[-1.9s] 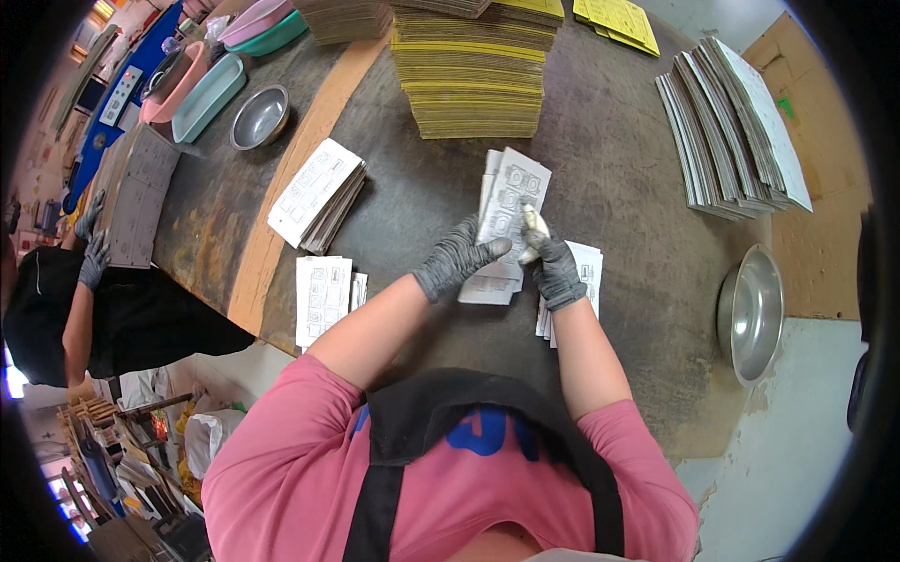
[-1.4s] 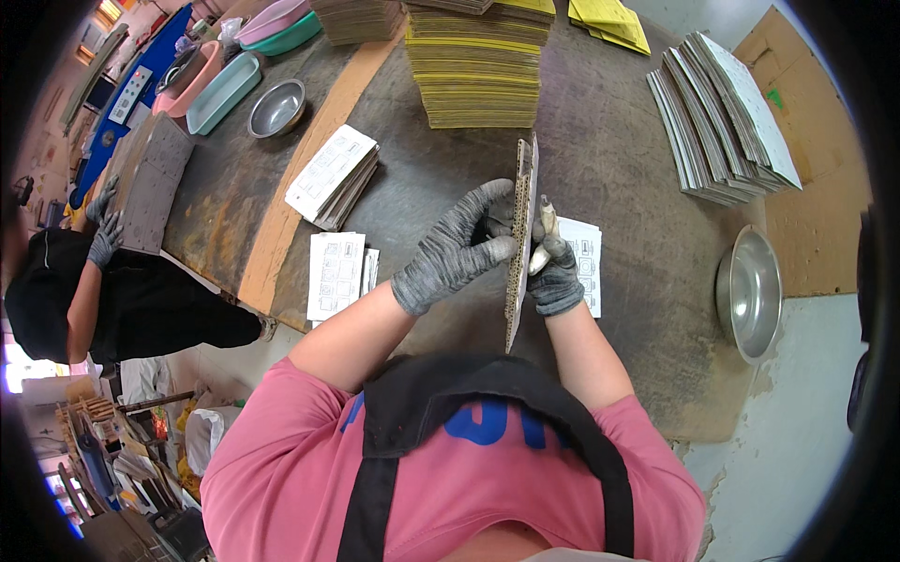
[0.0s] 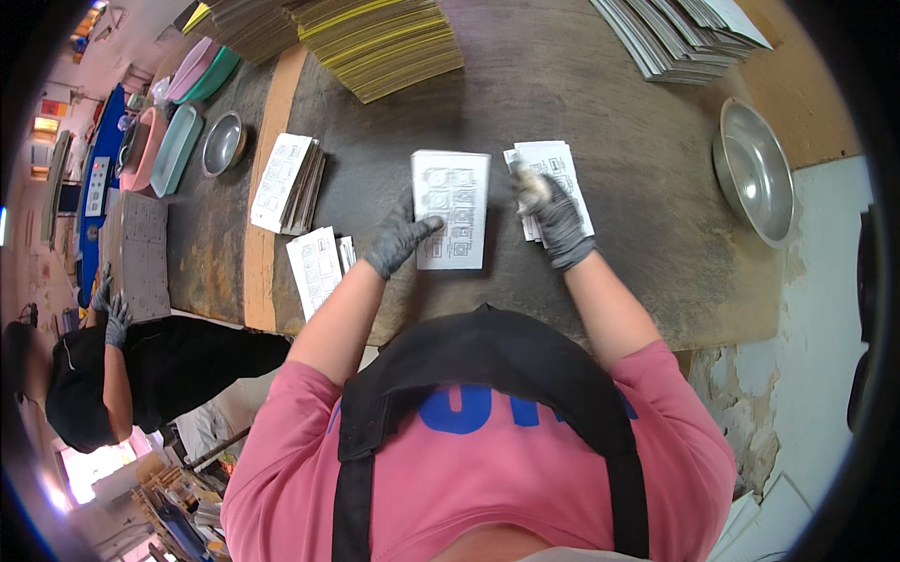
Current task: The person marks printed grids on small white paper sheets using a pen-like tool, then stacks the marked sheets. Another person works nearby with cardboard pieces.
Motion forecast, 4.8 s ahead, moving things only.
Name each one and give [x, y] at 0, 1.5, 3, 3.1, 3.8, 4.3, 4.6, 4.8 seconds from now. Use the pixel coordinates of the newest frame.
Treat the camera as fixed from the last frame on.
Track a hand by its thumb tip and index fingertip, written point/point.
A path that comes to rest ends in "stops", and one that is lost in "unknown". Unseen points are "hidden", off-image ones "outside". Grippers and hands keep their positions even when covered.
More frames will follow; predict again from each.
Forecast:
white pen-like tool: [526, 177] [605, 203] [565, 216] [566, 213] [529, 169] [421, 238] [439, 235] [442, 234]
small stack of white printed sheets: [450, 209] [556, 192] [535, 205] [537, 203] [566, 177] stops
small stack of white printed sheets: [553, 185] [523, 198] hidden hidden hidden hidden hidden hidden
loose stack of white printed sheets: [319, 270] [319, 270] [319, 270] [319, 270] [339, 273] [391, 262] [411, 252] [413, 255]
left hand: [443, 221]/[433, 188] [507, 191]/[503, 182] [532, 214]/[545, 172] [529, 214]/[546, 173] [299, 270]/[293, 271] [379, 279]/[361, 261] [399, 275]/[377, 249] [399, 279]/[380, 251]
right hand: [511, 196]/[504, 177] [596, 209]/[601, 193] [577, 216]/[566, 195] [573, 227]/[559, 209] [521, 189]/[523, 178] [417, 257]/[418, 246] [433, 250]/[433, 234] [436, 251]/[437, 234]

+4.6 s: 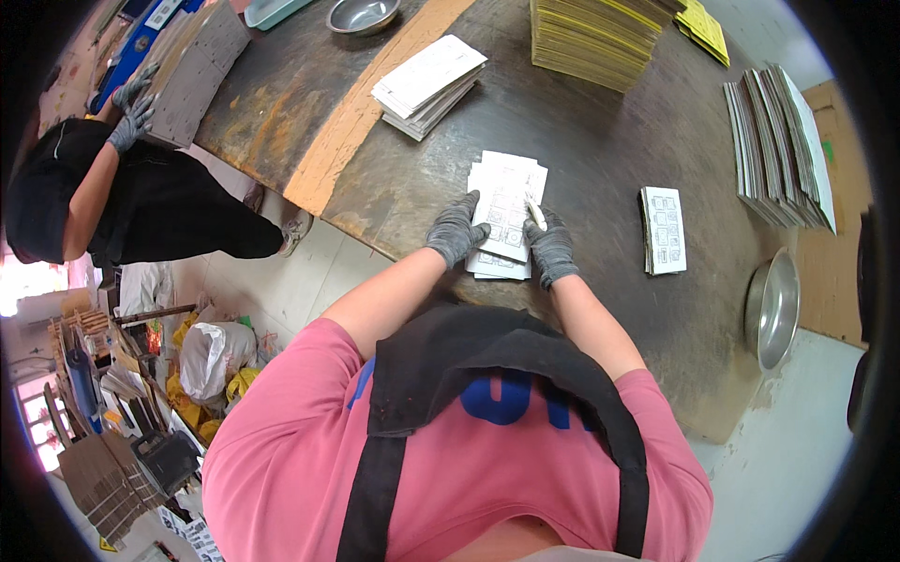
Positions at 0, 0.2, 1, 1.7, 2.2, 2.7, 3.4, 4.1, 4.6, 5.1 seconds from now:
white pen-like tool: [536, 214] [538, 214] [545, 210] [581, 208] [542, 209] [608, 215] [547, 224] [535, 221] [609, 216] [574, 209]
left hand: [483, 227]/[472, 193] [483, 231]/[474, 196] [481, 234]/[473, 200] [485, 231]/[480, 201] [485, 231]/[477, 200] [478, 230]/[473, 201] [487, 248]/[485, 230] [478, 242]/[483, 224] [476, 244]/[482, 227] [503, 239]/[502, 213]
right hand: [525, 223]/[529, 209] [526, 226]/[531, 211] [533, 223]/[544, 213] [574, 218]/[579, 205] [535, 223]/[555, 209] [597, 221]/[609, 210] [538, 236]/[551, 222] [536, 236]/[545, 221] [594, 224]/[598, 211] [567, 220]/[578, 207]

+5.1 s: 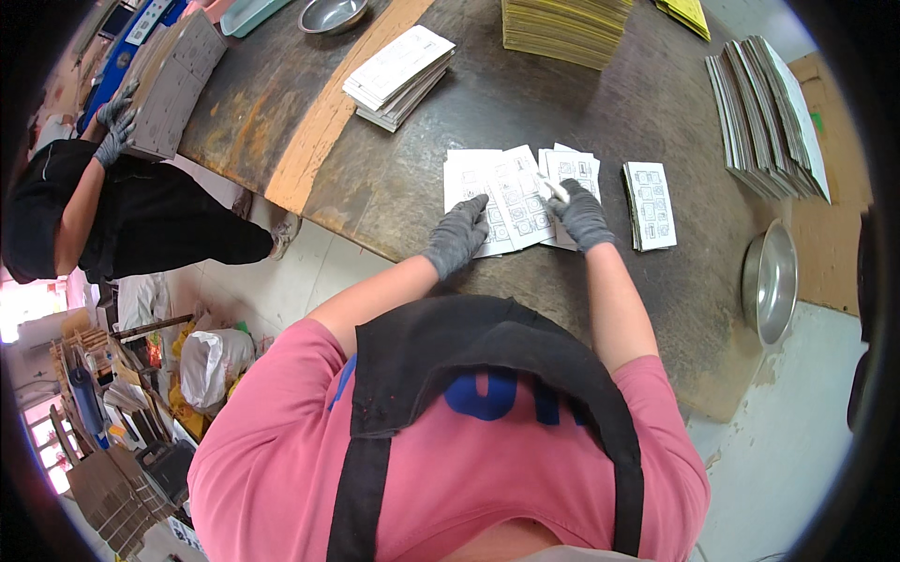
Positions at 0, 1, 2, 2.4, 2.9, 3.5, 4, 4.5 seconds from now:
white pen-like tool: [555, 190] [609, 174] [541, 186] [529, 181] [543, 182] [593, 164] [495, 207] [618, 199]
loose stack of white printed sheets: [492, 200] [488, 201] [483, 201] [487, 198] [475, 201] [561, 183] [577, 191] [568, 189]
left hand: [484, 224]/[481, 198] [456, 192]/[449, 174] [455, 228]/[465, 210] [455, 229]/[465, 212] [446, 227]/[455, 212] [451, 228]/[456, 214] [441, 205]/[442, 198] [517, 163]/[514, 155]
right hand: [549, 201]/[560, 187] [603, 184]/[615, 170] [536, 202]/[545, 189] [521, 198]/[526, 184] [534, 198]/[541, 192] [579, 182]/[582, 172] [488, 220]/[495, 211] [603, 206]/[614, 192]

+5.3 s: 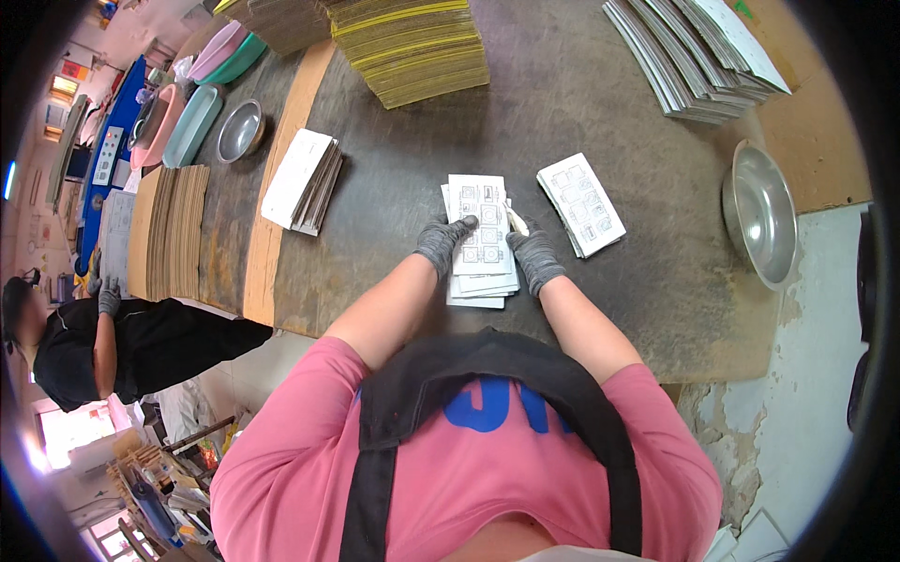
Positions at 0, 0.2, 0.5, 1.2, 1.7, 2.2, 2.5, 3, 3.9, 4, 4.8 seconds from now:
white pen-like tool: [516, 221] [533, 219] [525, 230] [529, 257] [630, 221] [632, 220] [638, 191] [410, 191] [445, 238] [467, 251] [445, 238]
loose stack of white printed sheets: [480, 236] [480, 233] [460, 248] [489, 248] [584, 194] [582, 204] stops
thick stack of white printed sheets: [302, 181] [302, 181] [302, 181] [302, 181] [302, 181] [302, 181] [302, 181] [324, 180] [412, 245] [430, 263] [429, 271]
left hand: [475, 220]/[470, 211] [475, 230]/[469, 211] [459, 272]/[433, 210] [489, 257]/[522, 236] [531, 177]/[518, 152] [558, 206]/[559, 189] [485, 184]/[463, 156] [263, 184]/[271, 190] [391, 276]/[385, 264] [411, 299]/[403, 284] [406, 238]/[396, 215]
right hand: [510, 237]/[512, 216] [514, 229]/[514, 212] [507, 234]/[504, 219] [524, 270]/[529, 227] [616, 230]/[616, 214] [627, 235]/[632, 215] [620, 202]/[625, 186] [403, 214]/[401, 203] [425, 247]/[427, 232] [446, 263]/[449, 250] [443, 231]/[449, 234]

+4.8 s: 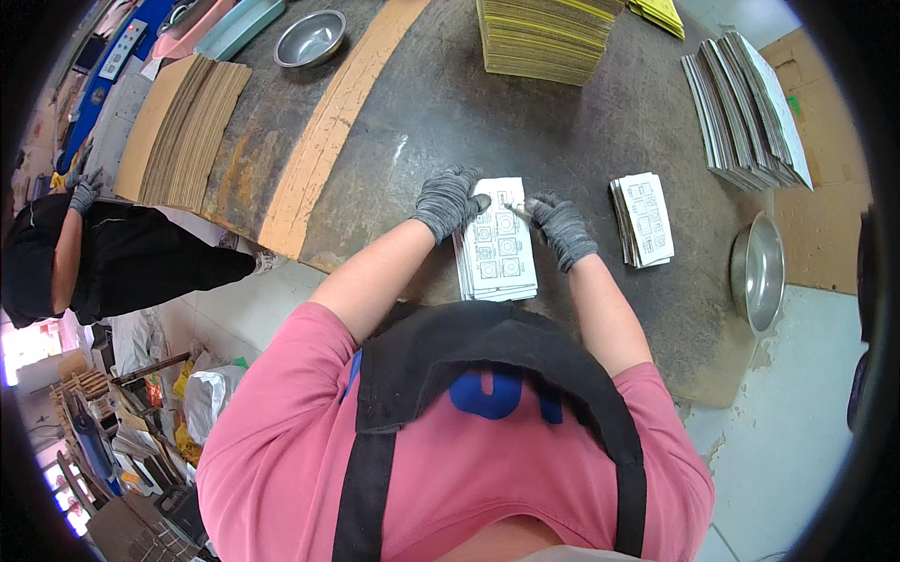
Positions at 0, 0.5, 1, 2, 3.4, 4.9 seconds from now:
white pen-like tool: [522, 212] [502, 214] [497, 223] [535, 221] [509, 224] [537, 220]
white printed sheet: hidden hidden hidden [385, 210] [368, 222] [368, 222]
left hand: [485, 200]/[478, 175] [487, 200]/[477, 176] [488, 200]/[477, 177] [361, 162]/[360, 159] [472, 209]/[469, 189] [477, 227]/[469, 192]
right hand: [525, 205]/[524, 209] [509, 209]/[507, 205] [501, 216]/[499, 213] [541, 221]/[537, 221] [520, 222]/[514, 219] [546, 221]/[537, 220]

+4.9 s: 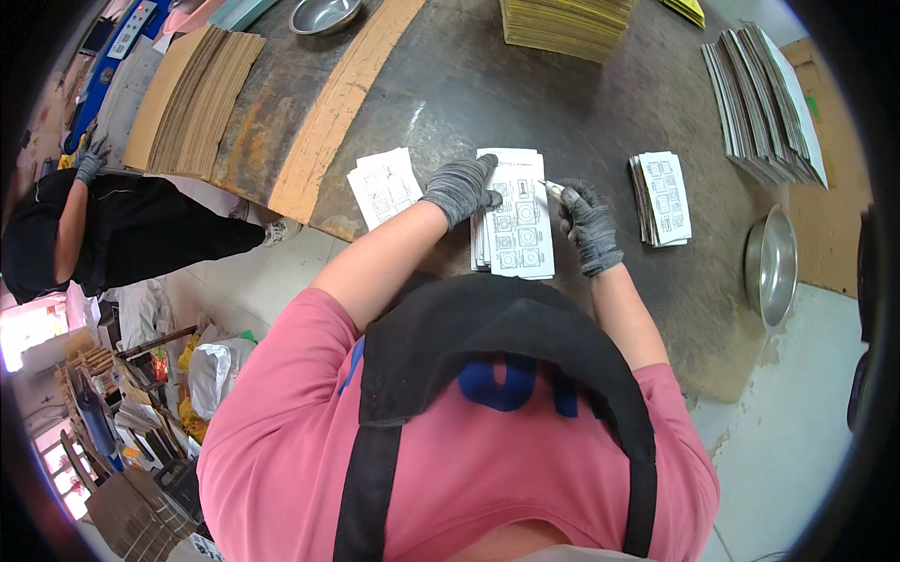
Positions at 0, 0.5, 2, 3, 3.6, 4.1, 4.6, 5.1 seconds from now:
white pen-like tool: [555, 190] [570, 188] [567, 184] [539, 205] [519, 223] [545, 214] [573, 204] [562, 210]
thick stack of white printed sheets: [513, 214] [512, 216] [512, 203] [507, 204] [508, 204] [509, 192] [509, 211] [509, 211]
left hand: [494, 195]/[487, 160] [477, 174]/[478, 165] [401, 159]/[393, 134] [482, 167]/[485, 143] [480, 168]/[481, 144] [486, 167]/[484, 140] [385, 121]/[398, 117] [429, 222]/[444, 219]
right hand: [565, 190]/[556, 190] [580, 187]/[573, 186] [577, 185]/[569, 183] [540, 202]/[544, 197] [526, 219]/[526, 214] [502, 238]/[504, 239] [579, 208]/[577, 200] [562, 211]/[561, 207]

